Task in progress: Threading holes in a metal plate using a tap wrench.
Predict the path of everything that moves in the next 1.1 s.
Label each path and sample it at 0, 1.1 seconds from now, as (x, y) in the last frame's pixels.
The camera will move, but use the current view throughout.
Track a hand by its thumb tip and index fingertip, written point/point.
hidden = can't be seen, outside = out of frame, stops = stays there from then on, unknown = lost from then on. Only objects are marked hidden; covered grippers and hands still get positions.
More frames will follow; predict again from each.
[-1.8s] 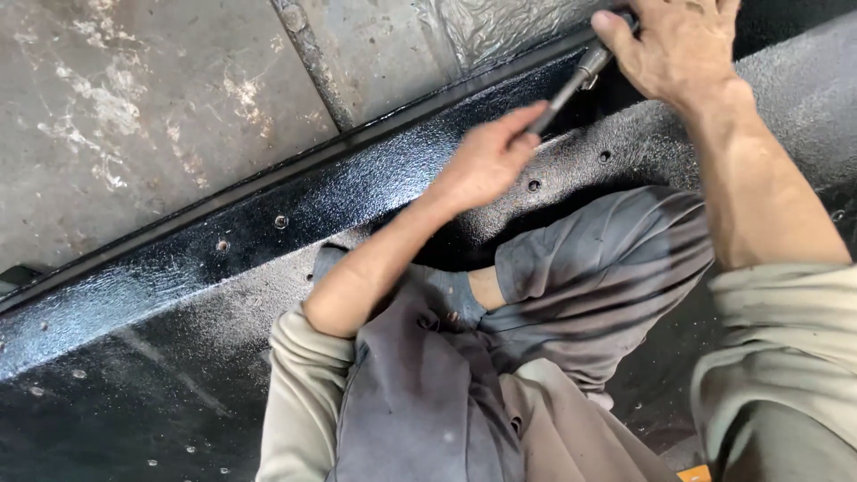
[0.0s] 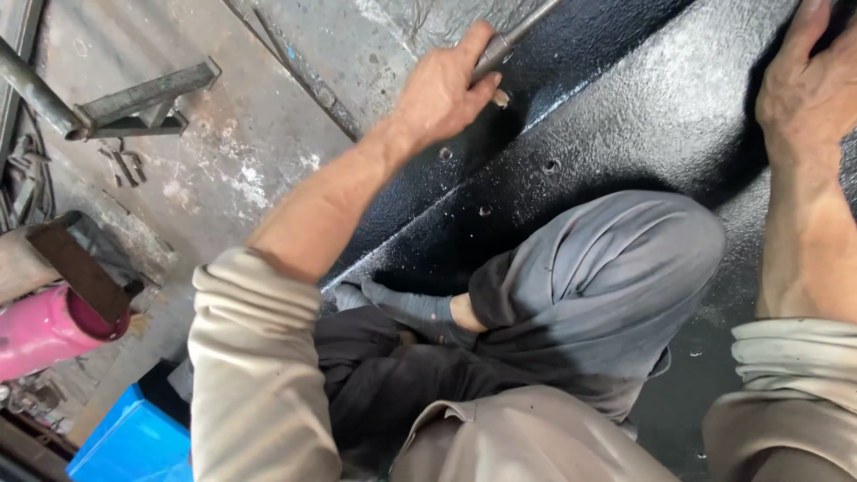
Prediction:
steel tap wrench with tap: (494, 52) (503, 80)
left hand: (488, 74)/(483, 48) (527, 52)/(521, 35)
right hand: (816, 19)/outside (788, 54)/(785, 62)

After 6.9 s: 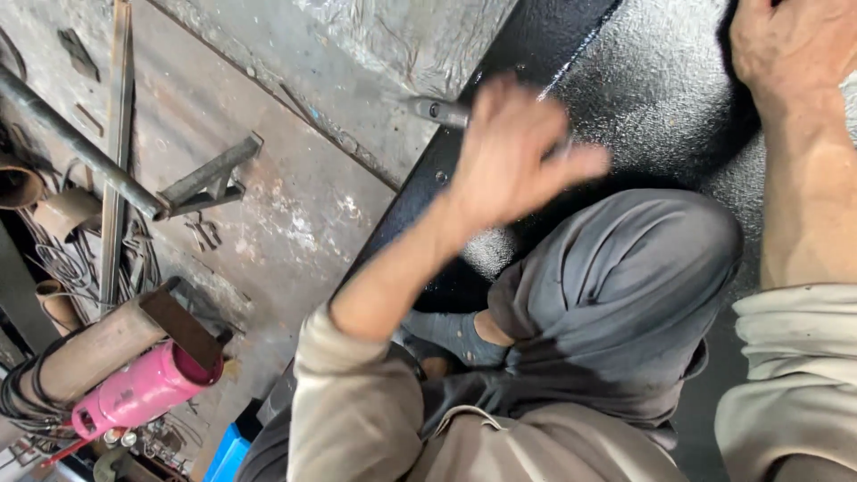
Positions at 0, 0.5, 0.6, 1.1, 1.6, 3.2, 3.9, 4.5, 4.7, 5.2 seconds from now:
steel tap wrench with tap: (445, 112) (409, 128) (392, 144) (413, 170) (460, 162) hidden (473, 157) (500, 162) (508, 164) (504, 180)
left hand: (576, 140)/(552, 119) (357, 76)/(345, 69) (405, 53)/(400, 54) (348, 189)/(351, 178) (535, 238)/(535, 221) (516, 55)/(511, 40) (457, 247)/(452, 217) unknown

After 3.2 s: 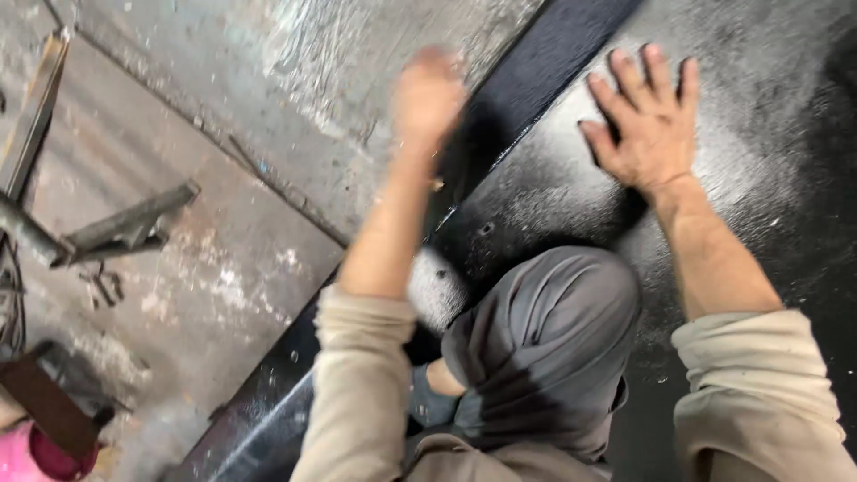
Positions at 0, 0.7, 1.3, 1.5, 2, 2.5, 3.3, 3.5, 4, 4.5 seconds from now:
steel tap wrench with tap: hidden (420, 176) (442, 183) (449, 185) (452, 201) (463, 204) (451, 174) (462, 187) (502, 174) (490, 180)
left hand: (454, 86)/(450, 72) (399, 262)/(397, 233) unknown
right hand: (580, 129)/(592, 89) (605, 97)/(640, 61) (614, 95)/(643, 71) (621, 112)/(660, 72) (573, 151)/(575, 117) (556, 174)/(562, 131) (535, 112)/(525, 95) (425, 132)/(429, 128) (561, 284)/(549, 209) (500, 214)/(518, 216)

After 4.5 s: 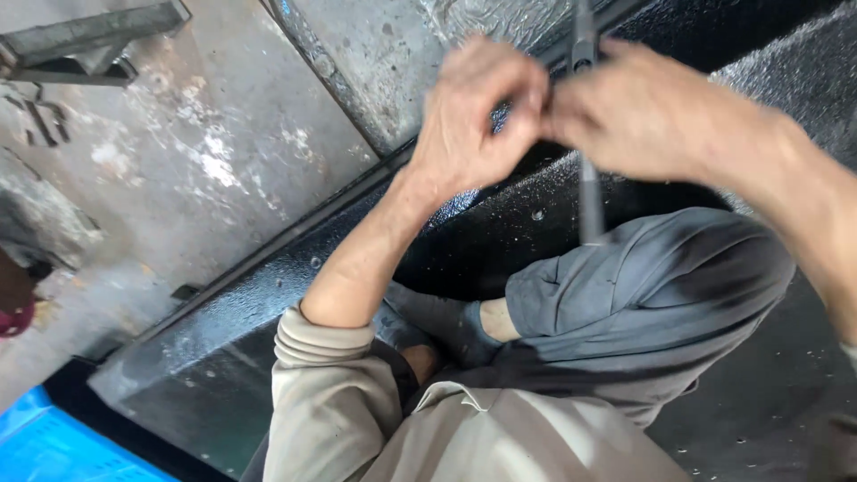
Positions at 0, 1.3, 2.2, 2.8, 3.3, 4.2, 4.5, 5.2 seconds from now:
steel tap wrench with tap: (584, 64) (570, 77) (583, 63) (539, 129) (525, 146) (739, 168) (705, 192) (764, 281)
left hand: (532, 106)/(537, 85) (537, 144)/(534, 68) (603, 94)/(595, 89) (551, 148)/(552, 124) (552, 154)/(550, 150) (546, 178)/(522, 132) (554, 180)/(532, 136) (480, 154)/(461, 142)
right hand: (571, 123)/(588, 135) (548, 131)/(561, 26) (559, 62)/(585, 73) (542, 143)/(495, 129) (545, 170)/(496, 140) (714, 185)/(735, 157) (692, 201)/(706, 180) (762, 298)/(717, 254)

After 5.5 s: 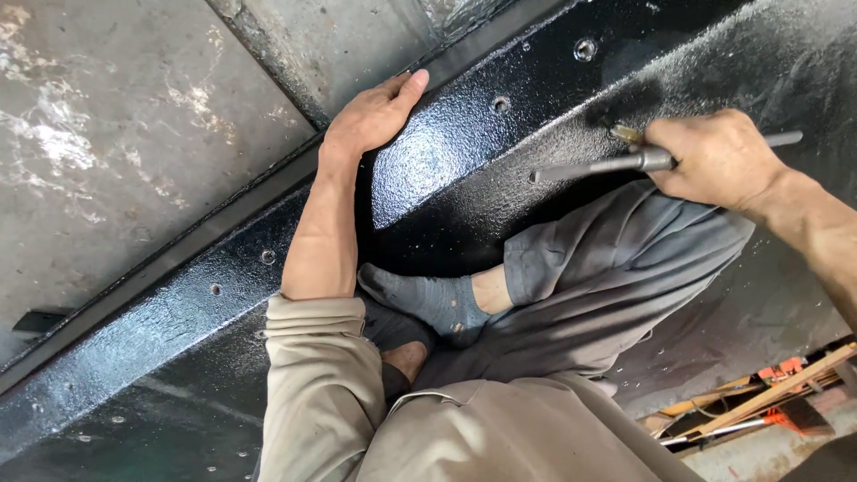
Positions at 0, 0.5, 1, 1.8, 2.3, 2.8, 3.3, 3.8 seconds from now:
steel tap wrench with tap: (672, 157) (690, 67) (641, 55) (687, 65) (692, 105) (694, 51) (663, 55) (678, 88)
left hand: (424, 75)/(405, 75) (429, 48)/(409, 39) (631, 142)/(636, 147) (492, 46)/(505, 39) (483, 74)/(448, 43) (525, 80)/(509, 55) (659, 171)/(663, 168) (638, 195)/(644, 188)
right hand: (652, 163)/(657, 156) (642, 90)/(676, 96) (653, 49)/(673, 34) (649, 83)/(678, 75) (690, 124)/(679, 91) (664, 80)/(698, 50) (689, 73)/(706, 7) (692, 73)/(683, 63)

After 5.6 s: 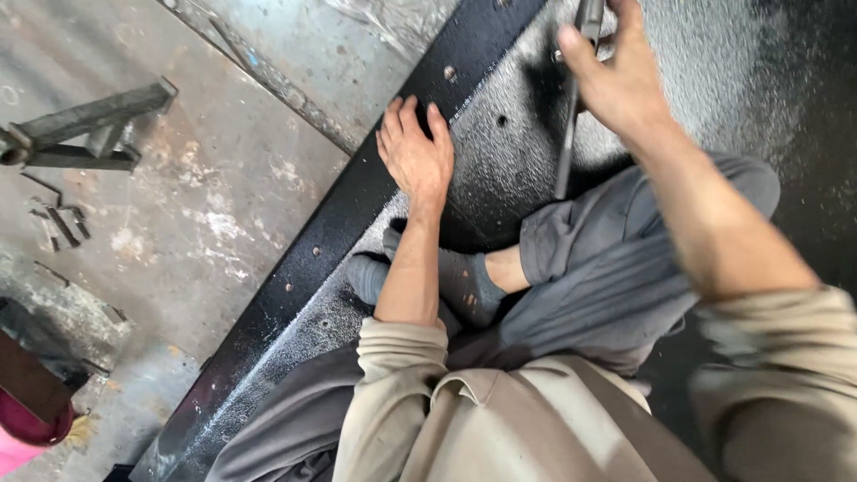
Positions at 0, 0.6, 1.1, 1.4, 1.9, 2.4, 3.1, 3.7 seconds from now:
steel tap wrench with tap: (589, 24) (587, 65) (580, 55) (578, 57) (559, 55) (569, 42) (567, 44) (547, 58)
left hand: (435, 108)/(412, 96) (436, 112)/(416, 102) (433, 114)/(411, 103) (426, 116)/(405, 106) (412, 123)/(390, 113) (419, 114)/(397, 107) (411, 117)/(389, 109) (409, 129)/(387, 119)
right hand: (572, 48)/(603, 8) (582, 104)/(599, 55) (604, 132)/(632, 96) (454, 173)/(490, 115) outside (615, 185)/(603, 129) (681, 54)/(703, 79) outside

